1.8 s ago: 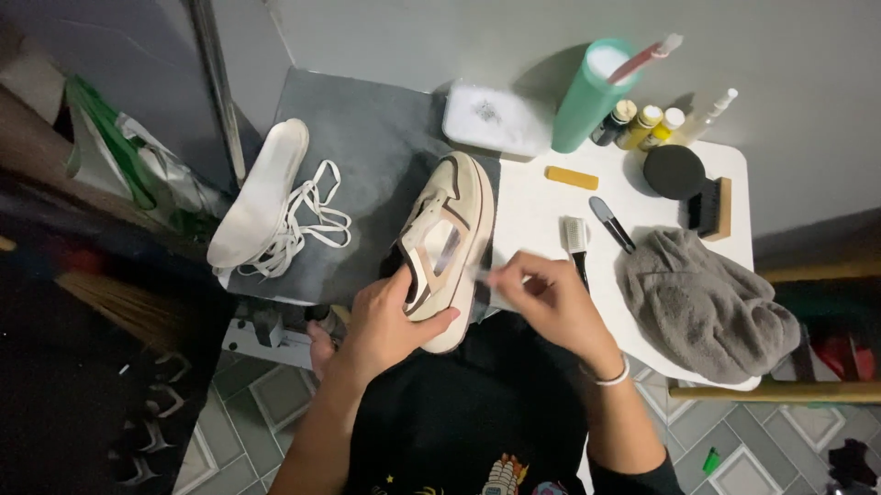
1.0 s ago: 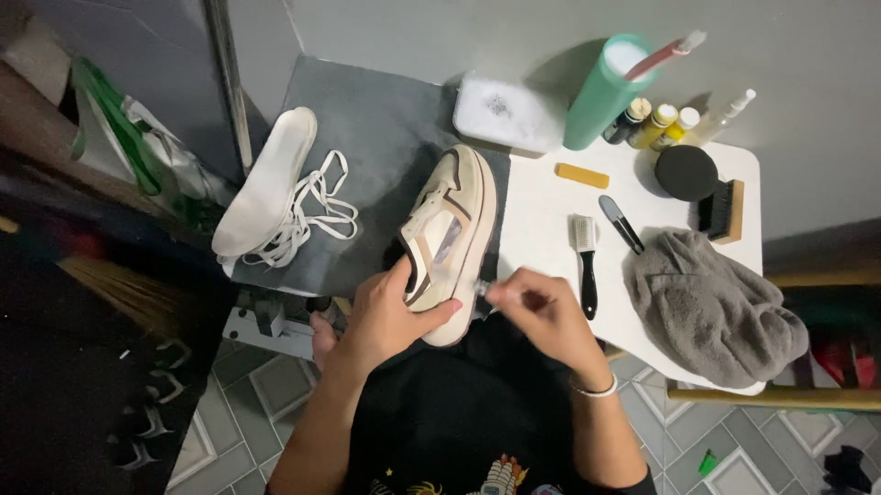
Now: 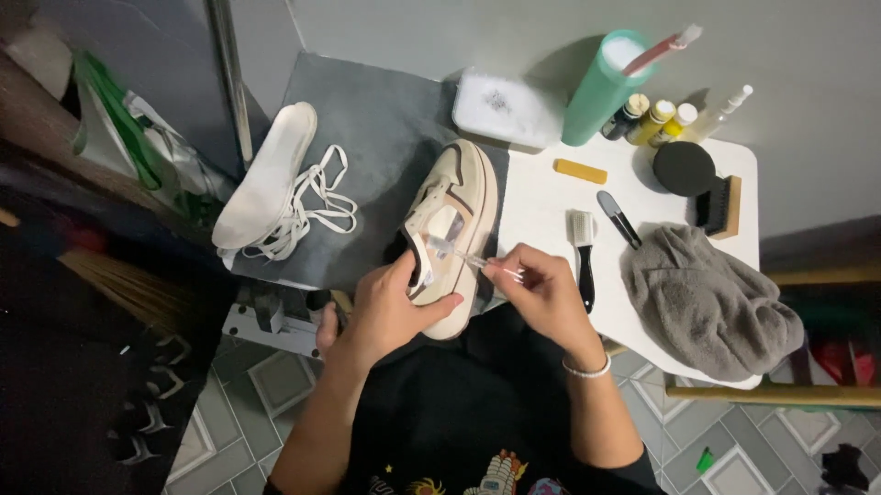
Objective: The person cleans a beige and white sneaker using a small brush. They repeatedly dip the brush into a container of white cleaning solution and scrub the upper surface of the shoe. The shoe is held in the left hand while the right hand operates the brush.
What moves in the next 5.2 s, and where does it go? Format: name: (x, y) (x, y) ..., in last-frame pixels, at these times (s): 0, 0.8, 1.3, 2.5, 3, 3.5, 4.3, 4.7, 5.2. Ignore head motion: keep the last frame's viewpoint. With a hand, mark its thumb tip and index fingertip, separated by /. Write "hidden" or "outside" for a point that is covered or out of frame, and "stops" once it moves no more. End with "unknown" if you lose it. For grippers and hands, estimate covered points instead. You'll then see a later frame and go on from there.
clear toothbrush: (475, 261) (475, 263) (496, 236) (485, 230) (480, 257) (499, 237) (487, 251) (463, 263) (475, 253)
left hand: (455, 299)/(423, 276) (456, 299)/(418, 287) (460, 300)/(422, 287) (464, 304)/(424, 299) (467, 309)/(422, 306) (459, 301)/(418, 300) (454, 296)/(425, 257) (461, 301)/(428, 278) (457, 302)/(420, 291)
right hand: (482, 270)/(493, 281) (486, 272)/(494, 281) (512, 244)/(522, 265) (498, 237)/(502, 252) (481, 254)/(492, 272) (513, 251)/(518, 263) (500, 262)/(504, 277) (480, 271)/(488, 288) (481, 254)/(489, 267)

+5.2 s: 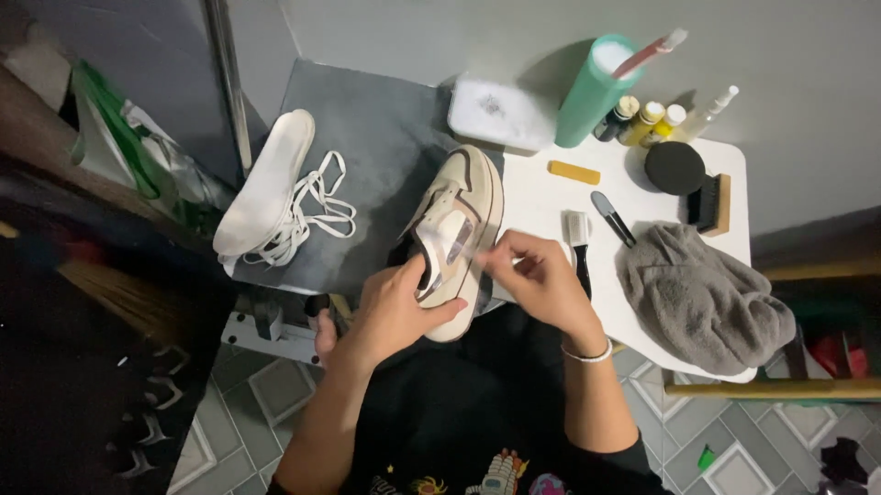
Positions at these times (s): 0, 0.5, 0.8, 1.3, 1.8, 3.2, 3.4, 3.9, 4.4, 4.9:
beige and white sneaker: (457, 241) (459, 244) (458, 242) (450, 241) (450, 241) (446, 240) (448, 242) (450, 239) (441, 240) (422, 236)
clear toothbrush: (476, 254) (484, 230) (472, 247) (465, 281) (463, 294) (523, 195) (523, 195) (523, 195) (523, 195) (537, 179)
left hand: (460, 303)/(423, 293) (463, 309)/(426, 298) (462, 307)/(425, 299) (457, 304)/(424, 266) (455, 304)/(428, 266) (452, 301)/(415, 254) (452, 304)/(416, 255) (457, 303)/(424, 266) (447, 302)/(415, 262) (430, 297)/(407, 256)
right hand: (482, 256)/(491, 268) (500, 233)/(501, 243) (486, 254)/(490, 262) (470, 289)/(481, 301) (471, 302)/(483, 312) (573, 246)/(582, 225) (575, 291)/(583, 274) (582, 276)/(599, 253) (521, 302)/(521, 290) (536, 217)/(541, 206)

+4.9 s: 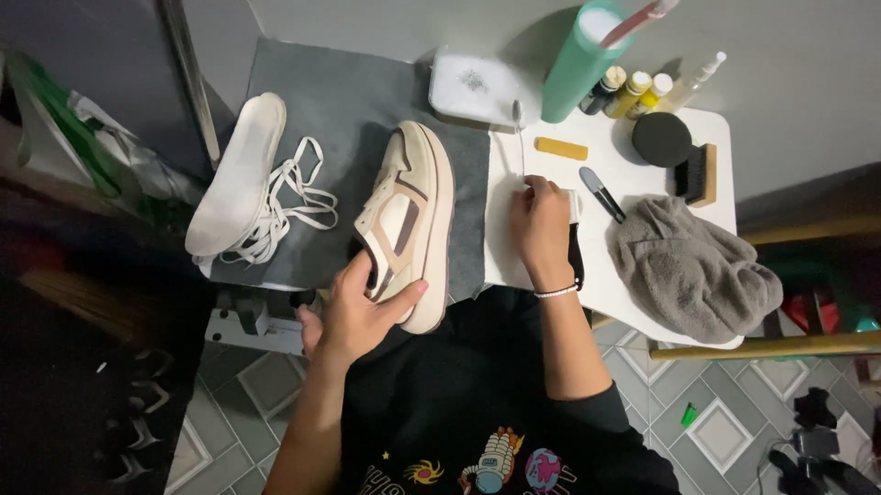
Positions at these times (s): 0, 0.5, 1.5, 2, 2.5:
beige and white sneaker: (409, 223) (341, 225) (380, 252) stops
clear toothbrush: (523, 155) (448, 251) hidden hidden hidden
left hand: (422, 286)/(394, 244) (372, 312)/(335, 268) (394, 322)/(366, 283) (392, 319)/(368, 278) (394, 326)/(376, 287)
right hand: (523, 195)/(528, 183) (493, 259)/(485, 257) (454, 235)/(452, 233) (443, 254)/(435, 251) (438, 243)/(433, 245)

